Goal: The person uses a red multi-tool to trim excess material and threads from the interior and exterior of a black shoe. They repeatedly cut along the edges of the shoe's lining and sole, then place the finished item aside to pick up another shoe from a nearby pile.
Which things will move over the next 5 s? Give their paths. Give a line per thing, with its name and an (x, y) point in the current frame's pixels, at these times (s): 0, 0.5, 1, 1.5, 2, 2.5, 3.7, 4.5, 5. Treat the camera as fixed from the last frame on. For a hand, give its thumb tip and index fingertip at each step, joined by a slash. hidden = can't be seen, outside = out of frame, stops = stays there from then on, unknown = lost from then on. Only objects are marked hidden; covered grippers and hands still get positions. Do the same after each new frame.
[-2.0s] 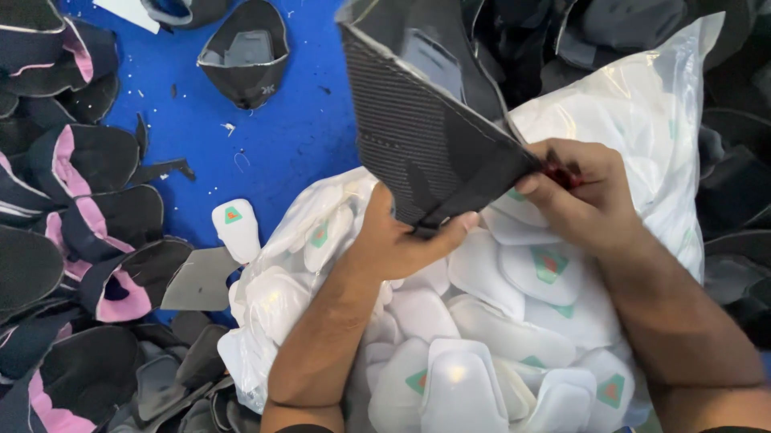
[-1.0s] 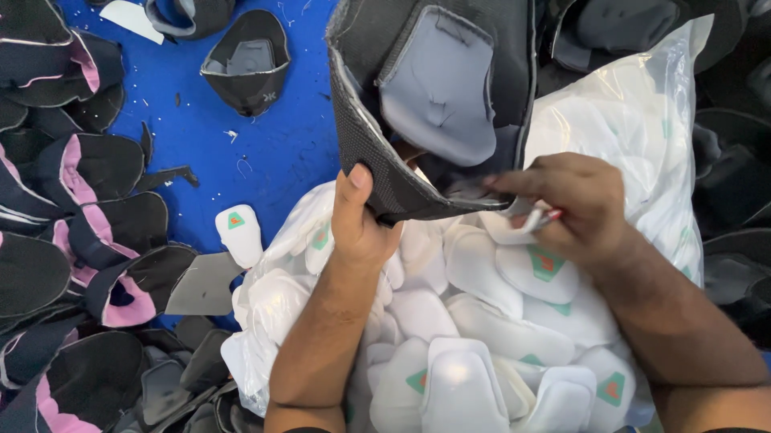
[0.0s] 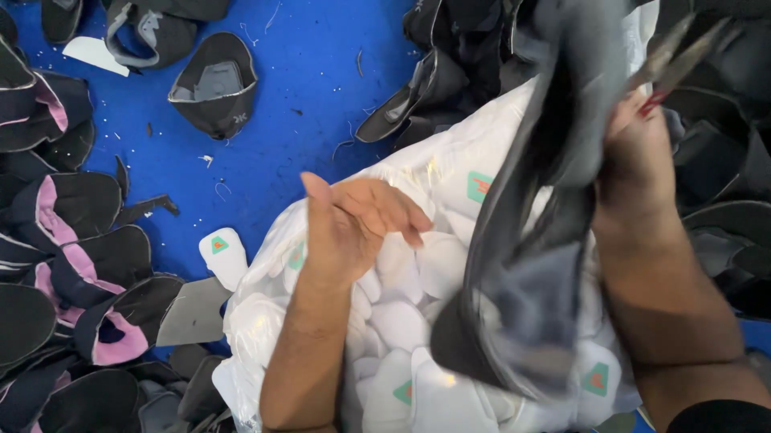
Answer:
black shoe upper with grey tongue: (542, 216) (446, 251) (427, 273) (436, 288) (442, 294) (439, 291) (434, 290) (440, 292) (440, 293)
red thread snips: (665, 78) (512, 166) (530, 195) (472, 203) (471, 214) (483, 206) (492, 208) stops
left hand: (299, 179)/(398, 227) (392, 208)/(379, 127) (353, 183)/(387, 195) (377, 204)/(413, 198) (381, 210)/(425, 176) (382, 198)/(416, 178) (383, 196)/(414, 185) (400, 209)/(417, 193) (397, 204)/(420, 186)
right hand: (614, 105)/(577, 87) (466, 203)/(471, 183) (532, 198)/(523, 179) (466, 225)/(484, 199) (464, 236)/(487, 208) (475, 230)/(499, 198) (477, 220)/(502, 189) (478, 235)/(508, 202) (480, 234)/(515, 202)

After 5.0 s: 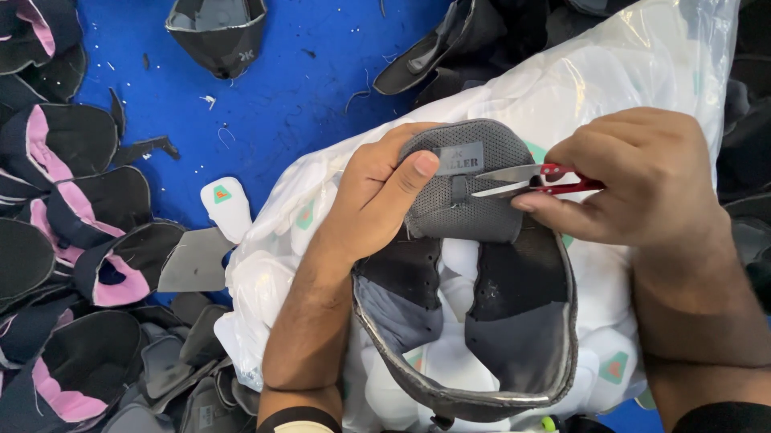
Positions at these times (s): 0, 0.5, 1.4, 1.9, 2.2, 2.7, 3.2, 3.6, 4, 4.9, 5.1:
black shoe upper with grey tongue: (466, 265) (466, 267) (469, 271) (464, 270) (468, 270) (467, 269) (459, 273) (452, 273) (448, 272) stops
red thread snips: (536, 179) (533, 182) (512, 186) (550, 179) (516, 200) (512, 203) (612, 189) (508, 200) (503, 199) (504, 206) (501, 210)
left hand: (431, 159)/(456, 141) (446, 175)/(463, 152) (436, 165)/(469, 137) (426, 149)/(461, 148) (439, 161)/(466, 160) (435, 161)/(471, 144) (442, 153)/(456, 162) (424, 173)/(404, 156) (430, 230)/(422, 211) (447, 215)/(435, 201) (449, 223)/(434, 206)
right hand: (519, 202)/(567, 169) (516, 202)/(563, 173) (498, 214)/(555, 186) (542, 201)/(567, 166) (509, 228)/(550, 191) (507, 239)/(544, 196) (594, 229)/(596, 216) (499, 227)/(536, 191) (491, 227)/(531, 187) (487, 231)/(549, 213) (482, 236)/(541, 218)

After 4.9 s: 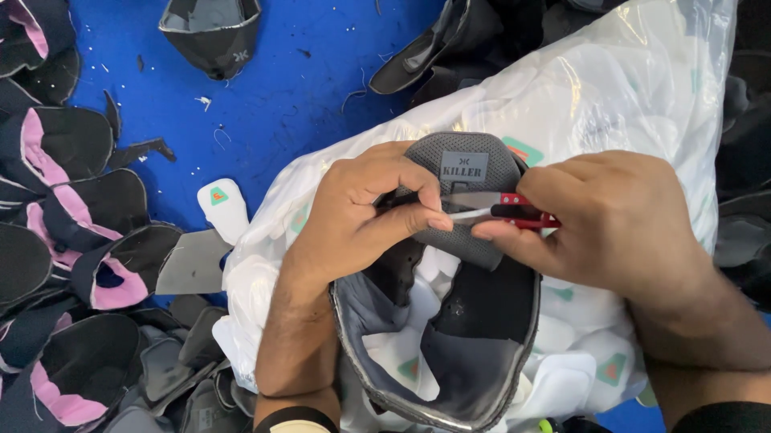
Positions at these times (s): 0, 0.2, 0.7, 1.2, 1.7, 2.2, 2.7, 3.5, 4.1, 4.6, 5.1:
black shoe upper with grey tongue: (440, 279) (440, 278) (440, 278) (450, 267) (475, 210) (470, 140) (513, 182) (483, 164) (560, 21) (374, 87) (356, 95)
red thread snips: (500, 208) (496, 213) (499, 212) (492, 183) (609, 138) (557, 250) (720, 59) (626, 89) (730, 57) (674, 94) (662, 73)
left hand: (442, 219)/(429, 205) (444, 227)/(428, 210) (447, 228)/(430, 214) (453, 233)/(436, 212) (280, 95)/(312, 95) (341, 154)/(388, 86) (378, 288)/(453, 167) (444, 211)/(430, 135) (453, 194)/(414, 73) (341, 150)/(316, 100) (347, 133)/(335, 78)
right hand: (483, 234)/(546, 216) (478, 239)/(538, 220) (483, 235)/(533, 224) (498, 206)/(544, 208) (555, 144)/(579, 159) (530, 235)/(511, 177) (659, 82)/(613, 28) (569, 98)/(544, 88) (638, 91)/(648, 148) (596, 138)/(578, 63) (615, 84)/(580, 59)

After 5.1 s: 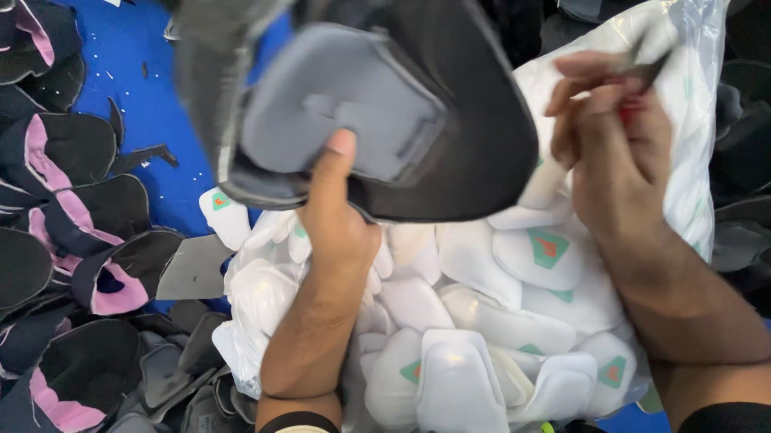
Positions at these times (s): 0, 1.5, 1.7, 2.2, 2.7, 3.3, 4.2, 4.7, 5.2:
black shoe upper with grey tongue: (355, 108) (356, 109) (351, 116) (371, 111) (439, 150) (413, 171) (452, 176) (415, 165) (435, 166)
red thread snips: (638, 84) (494, 158) (488, 165) (483, 173) (622, 96) (550, 135) (486, 172) (497, 153) (478, 170)
left hand: (347, 144)/(335, 92) (370, 154)/(365, 117) (373, 159)/(361, 121) (384, 166)/(384, 128) (382, 167)/(389, 102) (370, 152)/(373, 108) (411, 171)/(375, 109) (353, 135)/(348, 103) (384, 145)/(363, 98)
right hand: (596, 94)/(563, 73) (489, 180)/(513, 164) (478, 188)/(507, 154) (484, 197)/(510, 174) (596, 126)/(552, 62) (507, 149)/(518, 94) (470, 196)/(499, 148) (494, 171)/(525, 154) (470, 199)/(509, 167)

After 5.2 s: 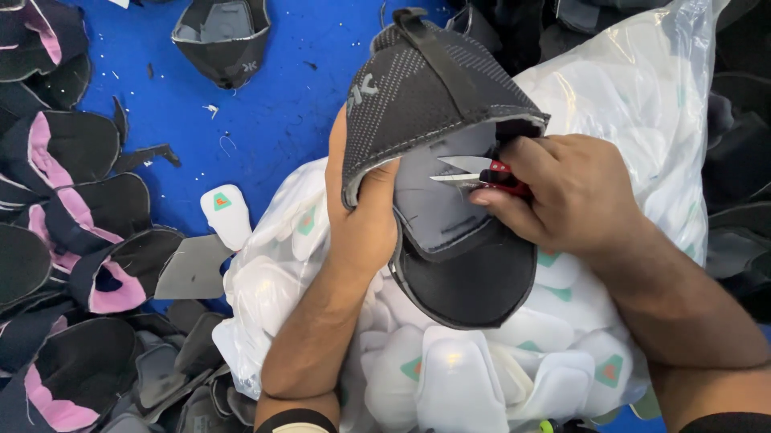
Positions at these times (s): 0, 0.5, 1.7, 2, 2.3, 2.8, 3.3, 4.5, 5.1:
black shoe upper with grey tongue: (443, 168) (450, 175) (465, 165) (478, 170) (462, 167) (447, 161) (458, 161) (527, 97) (542, 99)
red thread snips: (484, 173) (517, 152) (504, 160) (529, 170) (530, 147) (492, 167) (620, 148) (718, 102) (733, 108)
left hand: (393, 147)/(373, 100) (397, 148)/(378, 103) (416, 168)/(382, 104) (434, 178)/(400, 105) (409, 156)/(379, 93) (398, 148)/(373, 93) (405, 150)/(374, 95) (424, 138)/(387, 78) (313, 111)/(313, 93)
right hand: (476, 202)/(515, 171) (520, 180)/(537, 179) (492, 179)/(514, 156) (492, 181)/(496, 155) (527, 170)/(538, 180) (483, 193)/(520, 166) (632, 166)/(598, 171) (627, 92)/(640, 131) (647, 88)/(656, 130)

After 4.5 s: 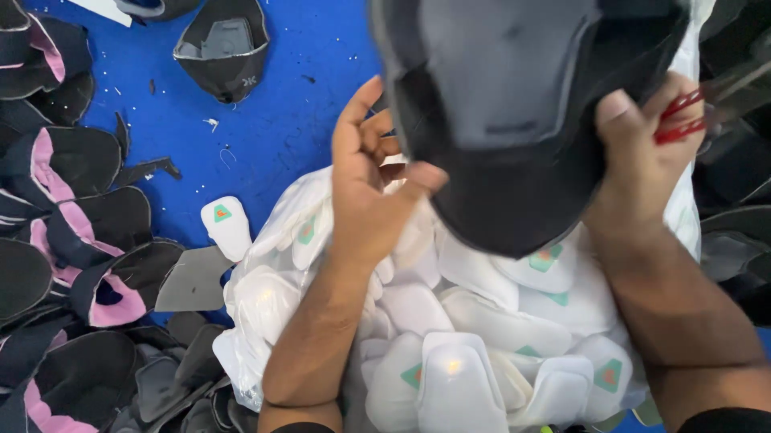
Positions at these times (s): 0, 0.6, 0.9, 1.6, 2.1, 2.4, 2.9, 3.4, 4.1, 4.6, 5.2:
black shoe upper with grey tongue: (518, 108) (533, 110) (446, 126) (388, 104) (382, 107) (449, 131) (422, 134) (418, 159) (417, 152) stops
red thread snips: (699, 111) (713, 116) (631, 130) (580, 142) (752, 61) (604, 117) (582, 187) (544, 227) (594, 252) (533, 191) (517, 123)
left hand: (419, 149)/(383, 92) (311, 124)/(311, 108) (394, 167)/(412, 116) (395, 157)/(373, 108) (379, 152)/(366, 102) (422, 179)/(416, 124) (380, 139)/(346, 75) (482, 231)/(504, 166) (479, 194)/(483, 187) (464, 182)/(462, 185) (480, 210)/(474, 212)
right hand: (613, 103)/(627, 139) (631, 99)/(642, 138) (554, 142)/(588, 162) (536, 135)/(547, 126) (727, 53)/(690, 12) (559, 123)/(566, 140) (546, 171)/(566, 197) (503, 218)/(518, 224) (547, 269)/(541, 243) (527, 210)/(552, 182) (481, 175)/(539, 147)

